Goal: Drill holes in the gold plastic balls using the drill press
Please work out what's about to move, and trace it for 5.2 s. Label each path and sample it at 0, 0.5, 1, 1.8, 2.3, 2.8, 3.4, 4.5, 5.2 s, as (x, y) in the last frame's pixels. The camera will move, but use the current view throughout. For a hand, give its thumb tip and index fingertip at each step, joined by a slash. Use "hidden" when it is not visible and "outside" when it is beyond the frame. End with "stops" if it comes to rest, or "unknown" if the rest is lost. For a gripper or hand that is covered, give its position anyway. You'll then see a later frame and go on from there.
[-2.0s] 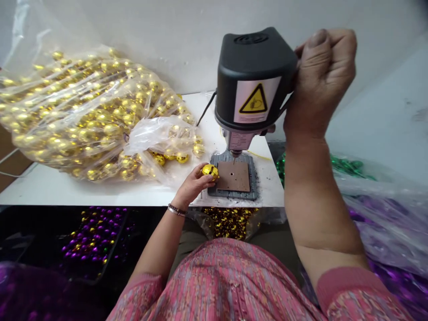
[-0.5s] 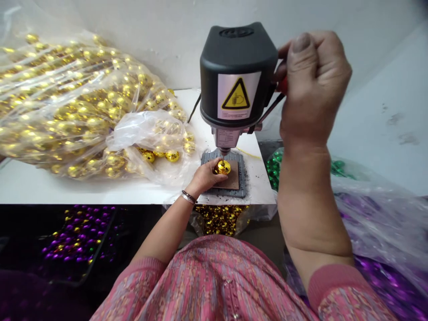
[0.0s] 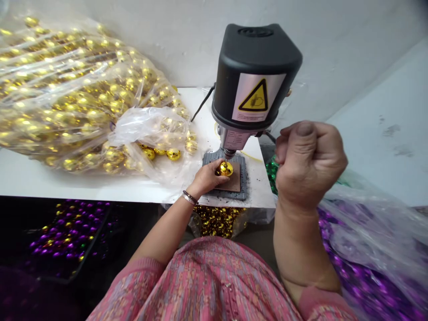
gold faceted plastic ball: (226, 169) (227, 169) (226, 169) (221, 191) (222, 206) hidden hidden hidden hidden
gold faceted plastic ball: (174, 153) (174, 153) (174, 153) (174, 153) (174, 153) (174, 155) (194, 169) (218, 168) (225, 169)
drill press lever with red knob: (280, 148) (275, 153) (272, 156) (298, 128) (297, 132) (296, 135) (296, 136) (293, 83) (302, 89)
left hand: (228, 179)/(227, 161) (229, 179)/(227, 161) (229, 179)/(227, 162) (219, 201)/(225, 179) (222, 223)/(227, 196) (172, 153)/(168, 152) (194, 171)/(194, 159) (221, 174)/(217, 160) (227, 179)/(225, 160)
right hand: (304, 126)/(281, 136) (295, 148)/(281, 153) (302, 159)/(283, 165) (341, 85)/(310, 97) (339, 91)/(307, 99) (334, 95)/(310, 92) (335, 98)/(301, 104) (327, 27)/(308, 46) (333, 37)/(304, 64)

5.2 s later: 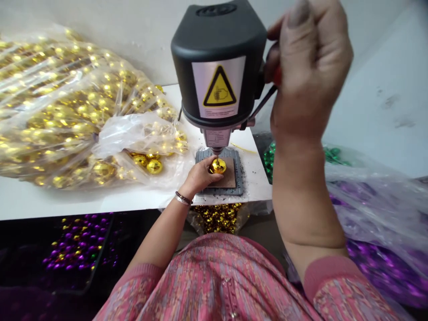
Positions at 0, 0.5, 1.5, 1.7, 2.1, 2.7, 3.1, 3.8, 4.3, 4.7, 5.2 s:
gold faceted plastic ball: (218, 167) (215, 167) (213, 167) (214, 169) (214, 168) (205, 190) (209, 218) hidden hidden hidden hidden
gold faceted plastic ball: (154, 166) (154, 166) (154, 166) (154, 166) (154, 166) (154, 166) (154, 166) (156, 164) (128, 183) outside hidden
drill press lever with red knob: (276, 73) (259, 137) (253, 143) (252, 145) (250, 148) (273, 133) (270, 139) (268, 144) stops
left hand: (221, 176)/(218, 156) (221, 176)/(220, 159) (222, 177)/(221, 161) (222, 177)/(221, 160) (222, 178)/(221, 160) (216, 195)/(214, 173) (221, 223)/(222, 194) (163, 165)/(159, 164) (106, 185)/(120, 183) (142, 169)/(143, 165) (179, 153)/(173, 148)
right hand: (299, 6)/(272, 43) (287, 104)/(263, 116) (267, 144)/(257, 145) (269, 148)/(258, 148) (276, 152)/(261, 157) (299, 82)/(281, 101) (298, 93)/(276, 105) (295, 102)/(271, 112) (294, 104)/(274, 118) (295, 107)/(278, 118) (292, 111)/(270, 120)

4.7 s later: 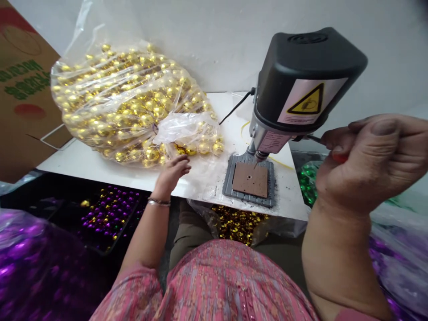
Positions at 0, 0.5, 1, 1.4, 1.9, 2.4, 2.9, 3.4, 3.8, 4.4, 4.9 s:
gold faceted plastic ball: hidden (209, 147) (219, 165) (241, 169) (248, 170) (250, 171) (252, 173) (252, 172) (252, 173) (247, 205) hidden
drill press lever with red knob: (340, 156) (341, 155) (342, 155) (359, 117) (358, 81) (368, 100) (332, 147) (318, 154) (309, 160) (351, 136) (349, 139)
left hand: (184, 159)/(185, 155) (214, 152)/(208, 146) (219, 167)/(221, 157) (245, 176)/(241, 164) (250, 179)/(248, 163) (252, 182)/(252, 163) (252, 182)/(253, 163) (252, 182)/(255, 166) (253, 183)/(255, 166) (245, 211)/(251, 187) (216, 151)/(212, 145)
right hand: (391, 121)/(357, 131) (384, 125)/(347, 132) (383, 127)/(351, 132) (410, 54)/(376, 80) (409, 27)/(376, 46) (393, 44)/(370, 54) (360, 124)/(328, 131) (333, 155)/(319, 155) (333, 165)/(315, 170) (408, 79)/(366, 99) (398, 93)/(354, 107)

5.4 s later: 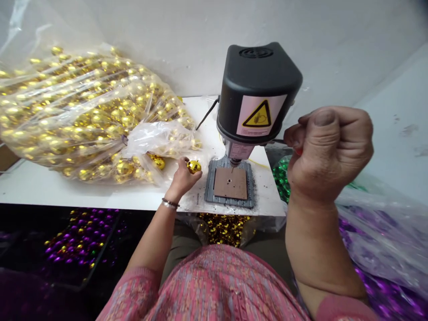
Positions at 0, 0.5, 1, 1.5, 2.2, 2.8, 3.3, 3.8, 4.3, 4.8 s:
gold faceted plastic ball: (194, 167) (214, 179) (220, 176) (226, 176) (231, 177) (232, 176) (233, 176) (228, 183) (227, 231) hidden
drill press lever with red knob: (299, 150) (305, 103) (299, 90) (297, 88) (309, 137) (282, 159) (277, 163) (302, 123) (293, 97) hidden
left hand: (200, 172)/(191, 160) (217, 182)/(213, 169) (224, 179)/(219, 167) (229, 184)/(226, 170) (232, 186)/(232, 168) (233, 186)/(233, 173) (234, 186)/(233, 173) (229, 194)/(228, 173) (226, 243)/(234, 221) (198, 230)/(203, 212)
right hand: (325, 116)/(299, 122) (333, 60)/(307, 82) (332, 39)/(321, 62) (332, 46)/(299, 57) (338, 92)/(305, 101) (297, 160)/(284, 156) (306, 170)/(289, 174) (337, 61)/(311, 85) (349, 45)/(300, 80) (192, 160)/(191, 150)

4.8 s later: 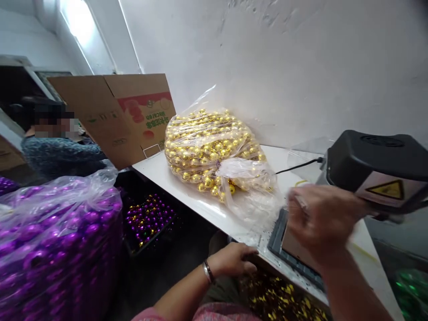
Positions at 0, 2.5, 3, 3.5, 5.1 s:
clear bag of gold balls: (214, 156) (217, 155) (221, 152) (222, 145) (221, 155)
right hand: (292, 196)/(294, 189) (252, 193)/(252, 190) (259, 190)/(257, 186) (219, 195)/(226, 178) (283, 289)/(273, 278)

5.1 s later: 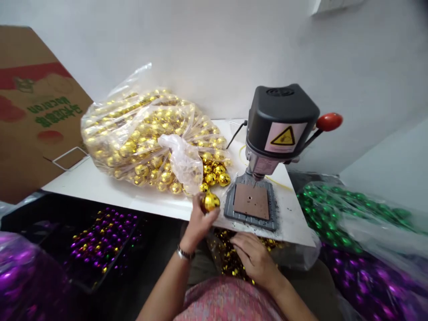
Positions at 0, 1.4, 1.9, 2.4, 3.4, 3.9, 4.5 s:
gold faceted plastic ball: (211, 202) (195, 223) (187, 222) (189, 221) (243, 222) (241, 189) (249, 190)
left hand: (217, 206)/(207, 193) (196, 225)/(193, 214) (187, 223)/(187, 214) (184, 222)/(188, 210) (247, 229)/(245, 216) (247, 193)/(240, 183) (253, 199)/(248, 181)
right hand: (237, 245)/(229, 241) (203, 161)/(209, 155) (169, 132)/(186, 116) (192, 131)/(199, 129) (257, 232)/(251, 218) unknown

